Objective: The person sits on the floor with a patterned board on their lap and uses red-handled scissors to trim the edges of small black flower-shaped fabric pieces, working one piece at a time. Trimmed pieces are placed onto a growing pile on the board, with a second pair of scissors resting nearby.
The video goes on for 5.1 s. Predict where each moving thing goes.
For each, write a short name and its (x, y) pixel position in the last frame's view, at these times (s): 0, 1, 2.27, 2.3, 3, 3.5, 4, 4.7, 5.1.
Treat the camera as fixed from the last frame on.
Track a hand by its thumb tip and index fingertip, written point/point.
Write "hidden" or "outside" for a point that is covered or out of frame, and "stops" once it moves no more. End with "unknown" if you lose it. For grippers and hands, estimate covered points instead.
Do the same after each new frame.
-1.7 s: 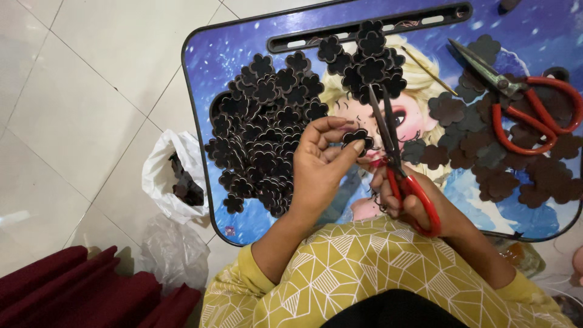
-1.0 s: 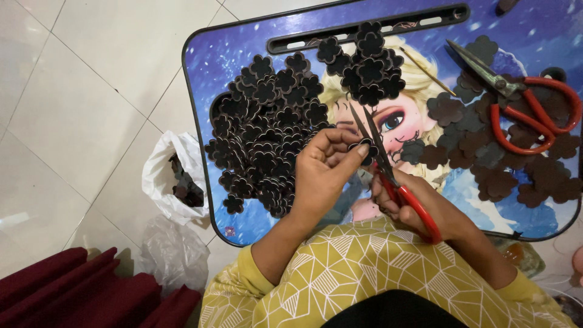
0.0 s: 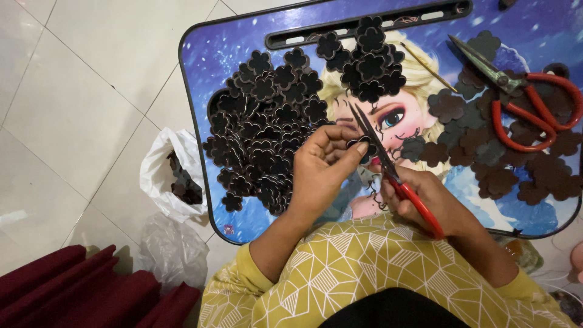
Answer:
red-handled scissors: (393, 175) (396, 177) (398, 177) (398, 177) (398, 180) (396, 177) (395, 174) (397, 172) (445, 147)
black fabric flower: (363, 149) (365, 141) (364, 145) (364, 145) (356, 144) (366, 145) (370, 149) (378, 154) (377, 154)
left hand: (361, 149)/(356, 137) (363, 147)/(358, 127) (364, 149)/(356, 123) (364, 149)/(356, 123) (356, 143)/(345, 123) (363, 150)/(353, 126) (367, 154)/(364, 135) (377, 158)/(370, 143) (373, 159)/(368, 144)
right hand: (404, 209)/(389, 198) (407, 214)/(375, 184) (417, 215)/(371, 169) (418, 215)/(371, 169) (415, 215)/(385, 194) (420, 215)/(373, 195) (421, 210)/(374, 190) (417, 205)/(382, 194) (419, 182)/(398, 158)

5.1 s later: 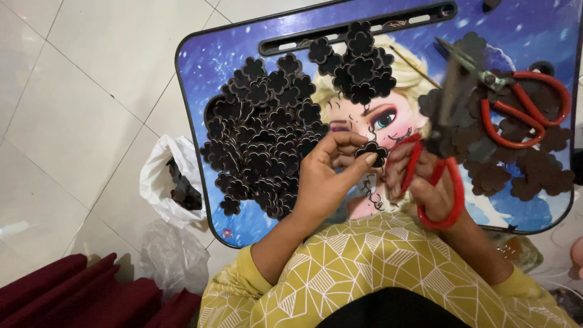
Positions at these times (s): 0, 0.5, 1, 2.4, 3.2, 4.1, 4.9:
red-handled scissors: (439, 146) (456, 126) (415, 146) (426, 164) (396, 177) (426, 175) (503, 154)
black fabric flower: (373, 154) (383, 165) (355, 142) hidden hidden hidden hidden
black fabric flower: hidden hidden hidden hidden (334, 94) (342, 131) (375, 132)
left hand: (369, 160)/(364, 144) (371, 163)/(375, 145) (349, 146)/(347, 127) (321, 108)/(313, 91) (334, 105)/(331, 93) (337, 139)/(335, 128) (372, 138)/(372, 126)
right hand: (414, 181)/(394, 158) (401, 164)/(413, 147) (435, 174)/(387, 165) (413, 201)/(444, 183) (391, 207)/(413, 174) (422, 206)/(452, 187) (496, 184)/(466, 178)

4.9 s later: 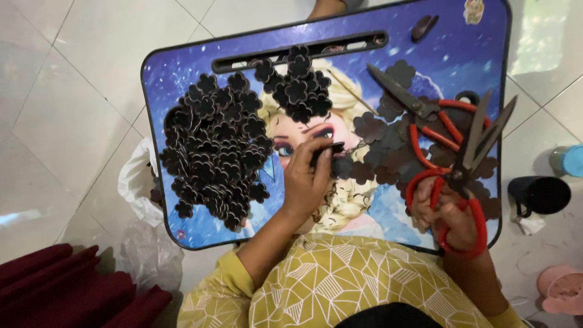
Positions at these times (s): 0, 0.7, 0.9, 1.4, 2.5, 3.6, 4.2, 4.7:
red-handled scissors: (458, 178) (400, 199) (383, 200) (340, 198) (352, 202) (357, 207) stops
black fabric flower: (333, 148) (349, 152) (339, 162) (315, 172) (326, 169) (330, 176) (331, 173) (337, 172)
left hand: (331, 153)/(330, 142) (341, 153)/(343, 138) (332, 163)/(334, 147) (309, 172)/(310, 155) (327, 176)/(312, 133) (329, 181)/(315, 127) (332, 178)/(317, 126) (336, 179)/(326, 138)
right hand: (448, 207)/(426, 198) (416, 244)/(367, 201) (390, 241)/(353, 204) (348, 237)/(325, 206) (359, 244)/(335, 206) (370, 248)/(346, 223) (369, 244)/(351, 227) (374, 244)/(347, 220)

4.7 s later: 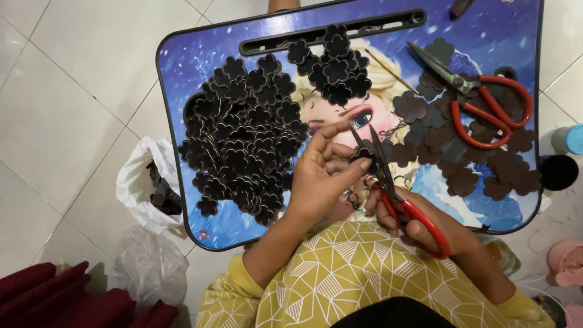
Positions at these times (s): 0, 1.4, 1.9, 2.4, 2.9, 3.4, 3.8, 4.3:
red-handled scissors: (390, 190) (394, 195) (393, 193) (392, 194) (390, 192) (418, 179) (424, 170) (426, 185)
black fabric flower: (364, 159) (376, 175) (377, 173) (375, 174) (368, 174) (356, 151) hidden hidden
left hand: (365, 167)/(350, 126) (374, 173)/(369, 172) (374, 173)/(371, 169) (373, 175)/(371, 169) (366, 175)/(364, 167) (353, 152)/(350, 140) (342, 96)/(324, 67) (233, 163)/(205, 140)
right hand: (420, 226)/(373, 210) (421, 232)/(365, 203) (414, 229)/(378, 212) (416, 229)/(381, 215) (419, 229)/(387, 218) (454, 200)/(412, 219) (477, 186)/(421, 201) (477, 205)/(435, 223)

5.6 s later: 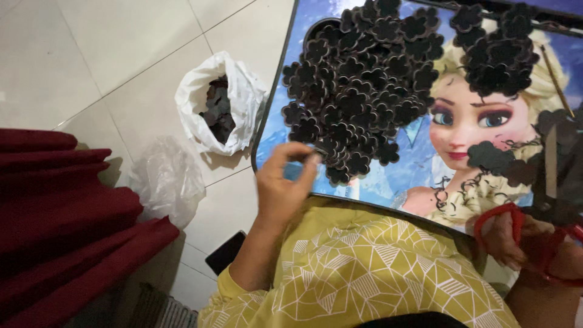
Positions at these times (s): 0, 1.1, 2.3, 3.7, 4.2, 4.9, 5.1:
red-handled scissors: (549, 210) (409, 165) (459, 192) (447, 183) (477, 227) (457, 232) (458, 223)
black fabric flower: (316, 153) (333, 143) (326, 141) (402, 155) (416, 175) (418, 172) (429, 174)
left hand: (316, 160)/(308, 153) (335, 148)/(324, 133) (322, 144)/(317, 131) (405, 165)/(404, 144) (411, 176)/(409, 164) (417, 170)/(405, 158) (427, 177)/(413, 162)
right hand: (543, 226)/(505, 249) (398, 185)/(421, 163) (451, 205)/(481, 199) (439, 189)/(470, 182) (433, 219)/(477, 198) (431, 240)/(438, 198) (449, 247)/(427, 203)

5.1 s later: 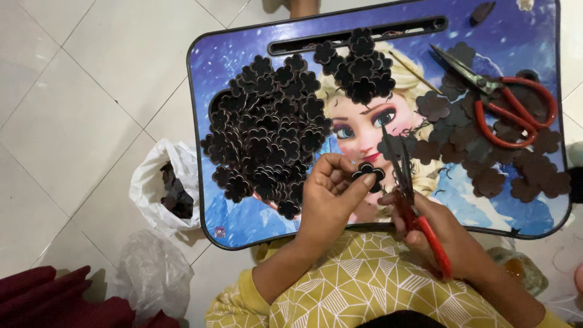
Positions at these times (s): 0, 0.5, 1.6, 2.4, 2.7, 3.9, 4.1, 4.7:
red-handled scissors: (412, 210) (405, 209) (409, 214) (410, 216) (417, 227) (406, 217) stops
black fabric flower: (368, 177) (376, 181) (381, 186) (378, 186) (378, 187) (376, 187) stops
left hand: (367, 180)/(352, 172) (377, 184)/(360, 177) (383, 188)/(365, 183) (383, 188)/(367, 171) (386, 198)/(373, 163) (385, 191)/(375, 167) (382, 191)/(370, 169) (380, 191)/(368, 172)
right hand: (407, 237)/(384, 201) (407, 245)/(392, 226) (414, 256)/(392, 229) (417, 258)/(396, 235) (418, 268)/(394, 231) (418, 257)/(394, 237) (416, 258)/(399, 241) (416, 261)/(392, 236)

